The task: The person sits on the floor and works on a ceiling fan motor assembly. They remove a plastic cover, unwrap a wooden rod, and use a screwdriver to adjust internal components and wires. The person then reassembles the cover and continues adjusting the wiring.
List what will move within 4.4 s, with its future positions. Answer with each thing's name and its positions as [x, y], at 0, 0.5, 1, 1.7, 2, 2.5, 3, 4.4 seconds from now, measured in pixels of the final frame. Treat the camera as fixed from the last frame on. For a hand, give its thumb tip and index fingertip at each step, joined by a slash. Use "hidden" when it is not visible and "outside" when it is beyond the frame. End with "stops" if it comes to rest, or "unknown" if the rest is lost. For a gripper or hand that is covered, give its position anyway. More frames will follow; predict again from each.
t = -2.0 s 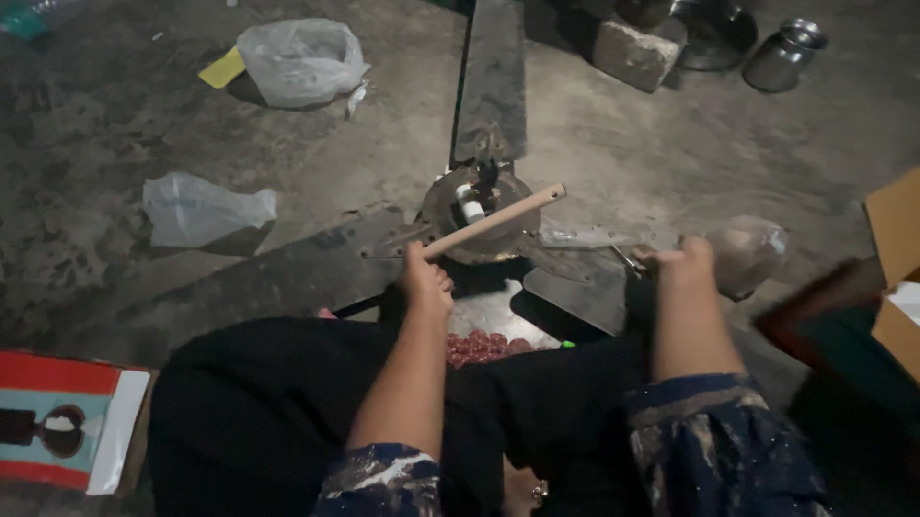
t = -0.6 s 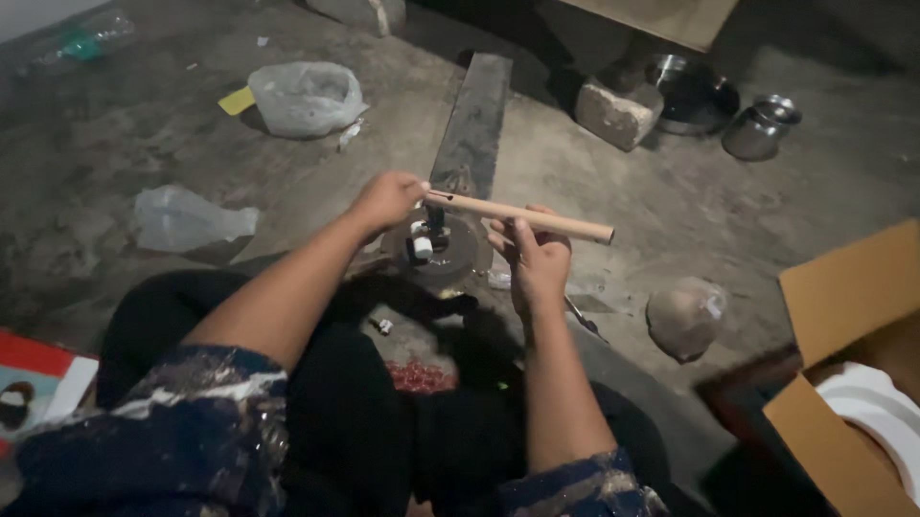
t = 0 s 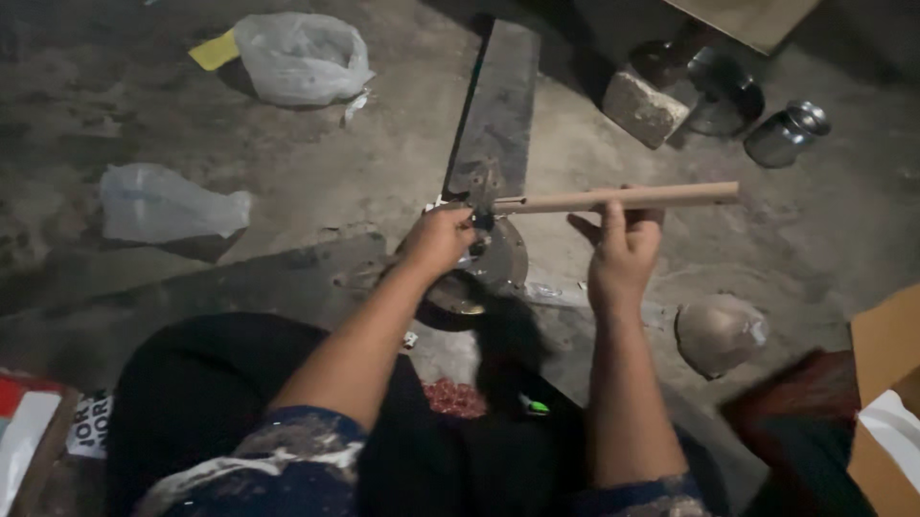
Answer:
tan wooden rod: [617, 198] [582, 254] [576, 258] [480, 328] [476, 324] [471, 341] stops
white fan regulator with red wires: [434, 205] [434, 205] [434, 205] [434, 205] [434, 205] [434, 205] [434, 205] [452, 194]
left hand: [478, 234]/[474, 224] [486, 234]/[476, 218] [456, 216]/[457, 213] [451, 213]/[449, 209] [466, 232]/[463, 215] [492, 223]/[481, 201] [482, 212]/[490, 196] [455, 199]/[431, 198]
right hand: [611, 203]/[623, 187] [610, 237]/[604, 227] [625, 243]/[603, 246] [492, 311]/[497, 312] [490, 309]/[505, 311] [534, 222]/[525, 239] [511, 213]/[510, 220] [513, 212]/[508, 206]

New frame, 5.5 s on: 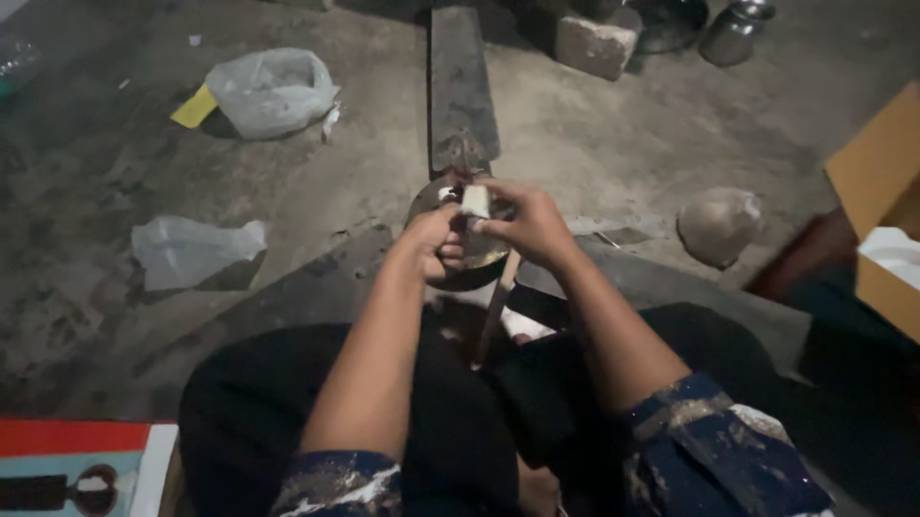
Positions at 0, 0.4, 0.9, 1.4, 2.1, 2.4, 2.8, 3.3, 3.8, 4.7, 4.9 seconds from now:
white fan regulator with red wires: [476, 203] [497, 215] [495, 235] [482, 236] [516, 215] [506, 210] [494, 215] [491, 218] [494, 220] [317, 230] [345, 234]
left hand: [465, 199]/[466, 219] [497, 241]/[483, 219] [497, 243]/[473, 220] [505, 258]/[472, 237] [532, 237]/[516, 200] [506, 222]/[505, 203] [487, 219]/[494, 215] [468, 217]/[486, 233] [472, 220]/[490, 236] [306, 215]/[292, 224] [338, 213]/[331, 214]
right hand: [483, 233]/[482, 188] [523, 204]/[497, 214] [518, 225]/[496, 247] [518, 239]/[507, 219] [532, 213]/[516, 208] [518, 221]/[517, 201] [519, 213]/[517, 217] [496, 228]/[500, 210] [492, 219]/[513, 226] [508, 213]/[510, 208] [506, 208]/[505, 201]

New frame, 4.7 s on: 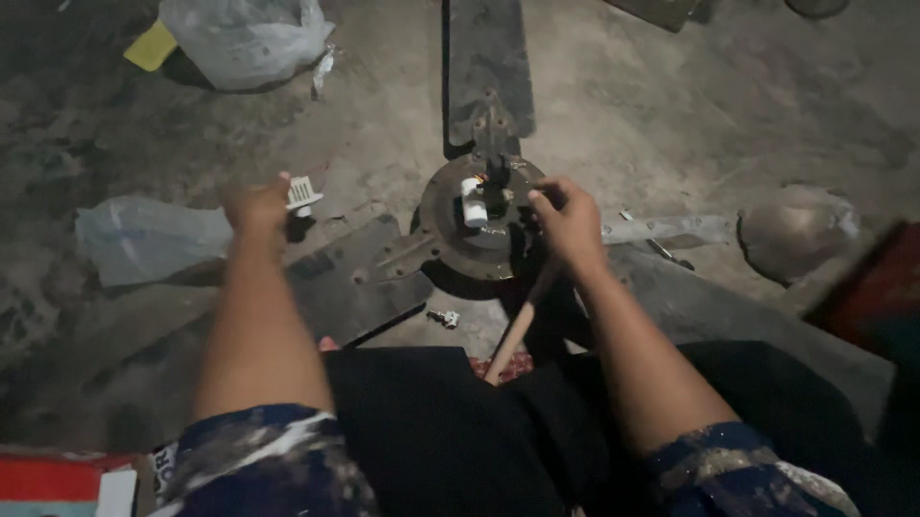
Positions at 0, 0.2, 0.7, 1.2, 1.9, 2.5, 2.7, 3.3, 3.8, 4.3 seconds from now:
white fan regulator with red wires: [300, 195] [334, 203] [347, 218] stops
small metal bolt: [517, 162] [517, 162] [508, 165] [508, 168] [495, 167] [497, 165] [503, 166] [508, 165] [504, 164] [507, 174]
left hand: [288, 176]/[272, 185] [327, 175]/[319, 176] [490, 175]/[484, 154] [490, 177]/[492, 162] [478, 172]/[490, 158] [473, 168]/[479, 154] [484, 174]/[483, 156] [502, 192]/[490, 166] [495, 189]/[489, 160] [488, 188]/[478, 163]
right hand: [533, 195]/[536, 188] [532, 191]/[532, 180] [516, 159]/[512, 196] [515, 161]/[516, 194] [501, 174]/[504, 194] [515, 154]/[509, 173] [510, 181]/[509, 174] [515, 144]/[522, 169] [515, 160]/[509, 148] [509, 179]/[508, 168]

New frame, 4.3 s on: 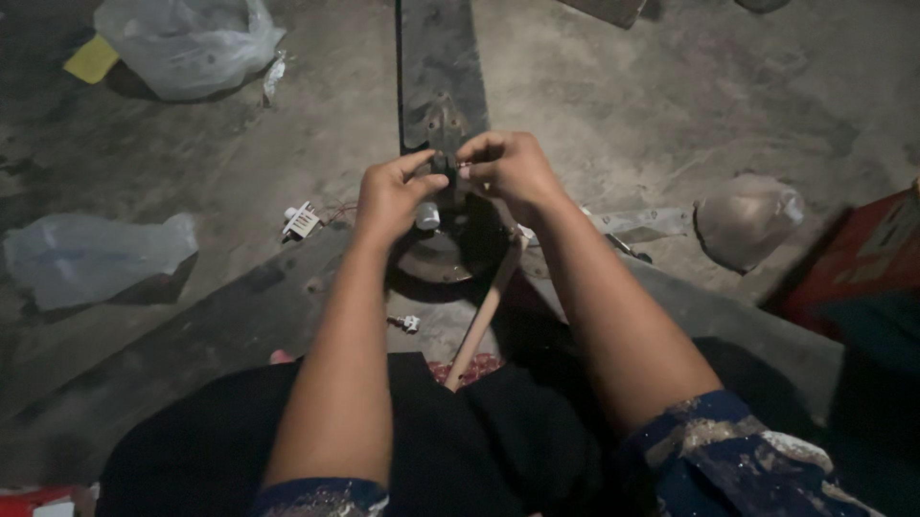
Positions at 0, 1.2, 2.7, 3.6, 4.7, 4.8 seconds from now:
right hand: [461, 170]/[459, 158] [463, 153]/[463, 171] [470, 169]/[467, 156] [471, 154]/[466, 163] [469, 165]/[465, 150] [468, 150]/[460, 166]

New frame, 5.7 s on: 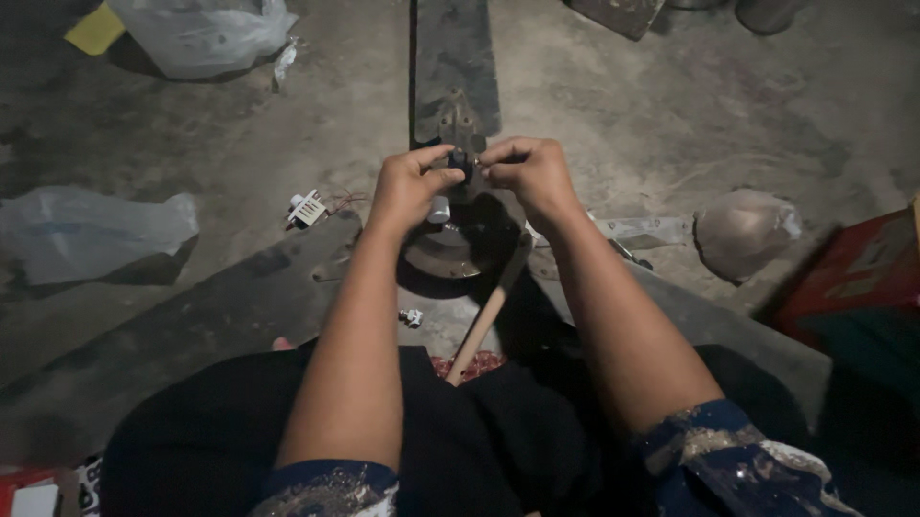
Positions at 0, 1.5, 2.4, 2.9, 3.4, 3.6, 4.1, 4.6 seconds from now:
right hand: [489, 174]/[485, 162] [491, 152]/[482, 167] [490, 172]/[490, 158] [487, 172]/[487, 159] [481, 151]/[489, 159] [484, 140]/[488, 174] [482, 149]/[486, 182] [481, 162]/[478, 163]

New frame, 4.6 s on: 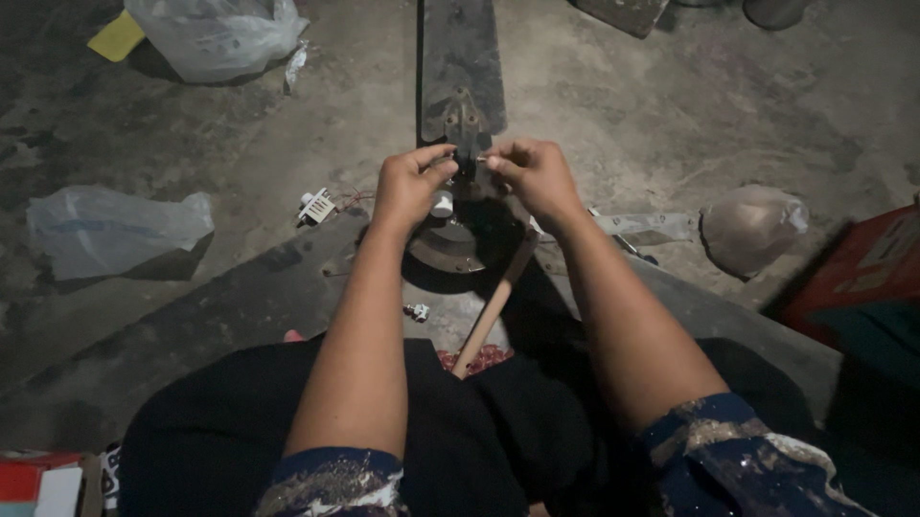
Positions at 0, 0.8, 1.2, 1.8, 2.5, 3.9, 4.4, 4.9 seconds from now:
left hand: [454, 167]/[451, 149] [456, 166]/[453, 148] [454, 166]/[452, 149] [455, 167]/[453, 150] [455, 167]/[451, 150] [453, 168]/[451, 152] [446, 171]/[442, 157] [443, 183]/[445, 176]
right hand: [487, 159]/[484, 160] [488, 144]/[492, 175] [485, 168]/[489, 158] [489, 168]/[486, 157] [489, 153]/[489, 175] [483, 156]/[485, 176] [488, 169]/[486, 168] [478, 187]/[474, 174]

